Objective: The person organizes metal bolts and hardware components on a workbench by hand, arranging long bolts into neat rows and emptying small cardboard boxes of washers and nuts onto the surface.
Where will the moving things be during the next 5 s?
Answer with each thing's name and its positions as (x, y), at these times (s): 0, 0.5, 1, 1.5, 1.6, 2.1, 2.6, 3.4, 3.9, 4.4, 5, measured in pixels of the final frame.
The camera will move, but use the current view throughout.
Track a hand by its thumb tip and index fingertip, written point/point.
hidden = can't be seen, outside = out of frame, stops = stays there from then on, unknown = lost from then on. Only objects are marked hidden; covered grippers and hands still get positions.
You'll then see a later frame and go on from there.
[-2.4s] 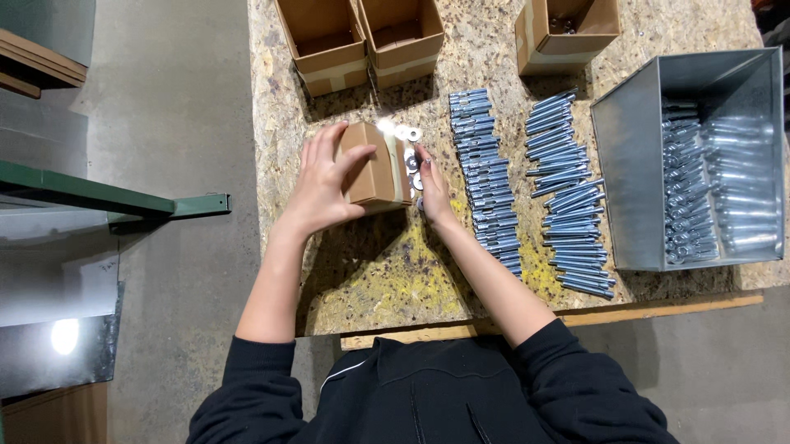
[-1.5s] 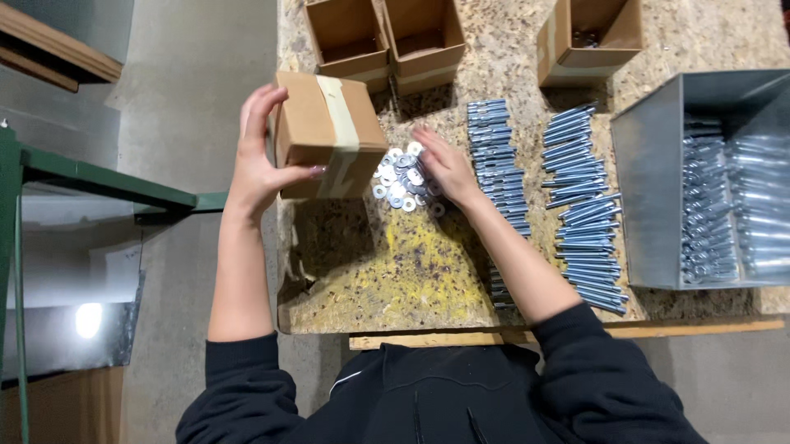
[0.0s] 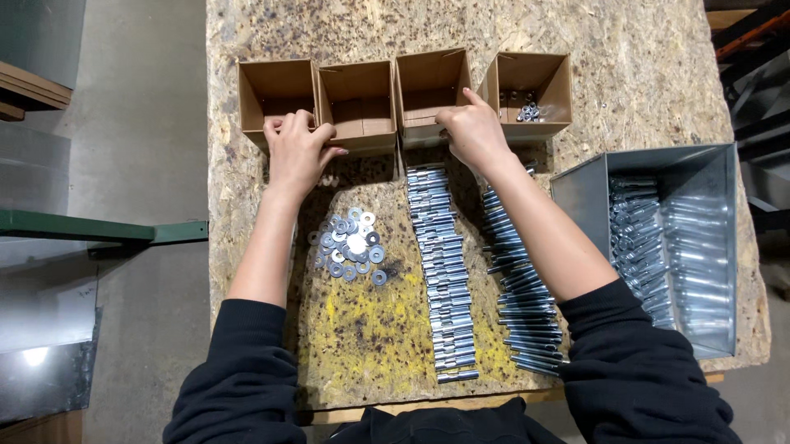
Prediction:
small taped cardboard box: (433, 96) (449, 101) stops
small taped cardboard box: (528, 95) (528, 95) (525, 92) (582, 73) (593, 81) (444, 271) (328, 346) (292, 348) (302, 348) (302, 343) (315, 320)
pile of small metal nuts: (525, 109) (525, 109) (521, 98) (576, 84) (582, 99) (441, 306) (322, 372) (278, 372) hidden hidden hidden
left hand: (340, 152)/(329, 136) (349, 148)/(339, 128) (347, 153)/(338, 106) (329, 148)/(322, 104) (309, 155)/(324, 106) (312, 294)/(291, 258) (317, 417)/(267, 338) (263, 415)/(243, 333) (272, 412)/(289, 334) (294, 418)/(292, 326) (307, 395)/(267, 312)
right hand: (452, 129)/(439, 120) (454, 141)/(447, 105) (529, 126)/(512, 114) (593, 128)/(582, 127) (600, 134)/(585, 139) (458, 331)/(453, 335) (327, 399)/(335, 397) (364, 304)/(369, 274) (376, 325)/(371, 288) (349, 322)/(344, 282) (353, 315)/(345, 284)

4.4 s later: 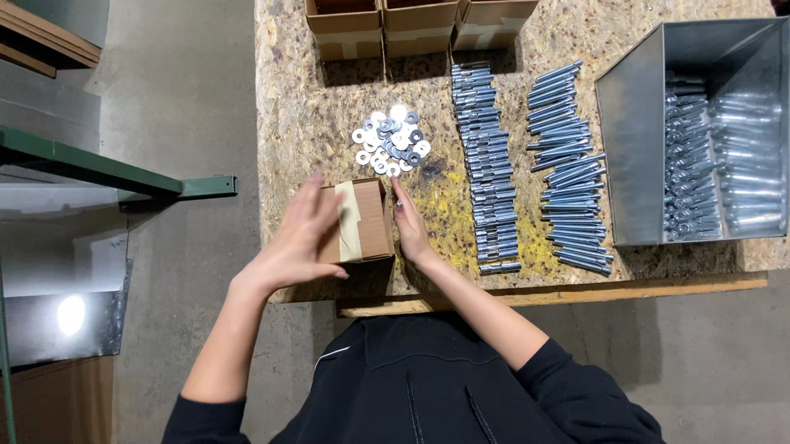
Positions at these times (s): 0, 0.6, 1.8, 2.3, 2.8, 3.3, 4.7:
small taped cardboard box: (355, 222) (362, 213) (366, 209) (369, 207) (377, 207) (385, 204) (377, 194)
left hand: (352, 280)/(350, 195) (360, 270)/(324, 187) (345, 266)/(345, 191) (341, 260)/(358, 178) (347, 256)/(371, 176) (364, 253)/(391, 178) (367, 245)/(397, 179)
right hand: (401, 202)/(391, 177) (404, 198)/(392, 179) (420, 193)/(408, 173) (421, 195)/(414, 174) (369, 270)/(409, 196) (396, 237)/(413, 202) (439, 229)/(447, 193)

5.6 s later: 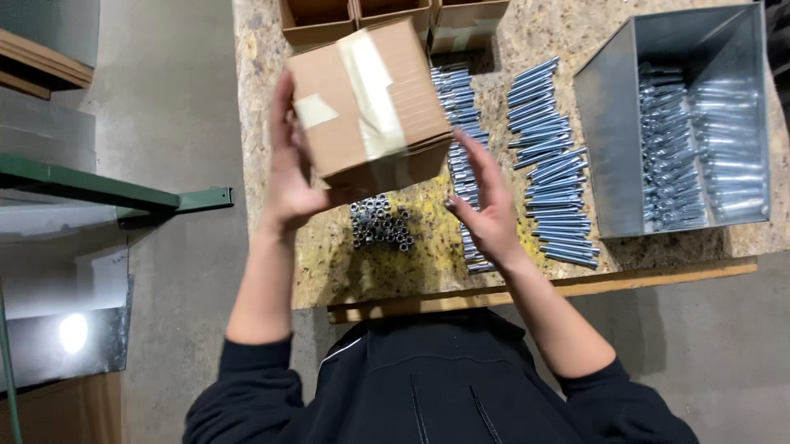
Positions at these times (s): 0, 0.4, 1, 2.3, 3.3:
small taped cardboard box: (369, 109) (460, 102) outside outside (535, 38)
pile of small metal nuts: (380, 224) (380, 224) (385, 216) (384, 205) (385, 230)
left hand: (353, 194)/(280, 77) (392, 177)/(379, 135) (387, 220)/(365, 194) (420, 221)/(408, 200) (448, 294)/(455, 290)
right hand: (449, 194)/(460, 136) (504, 162)/(499, 150) (651, 39)/(648, 22) outside (539, 251)/(550, 224)

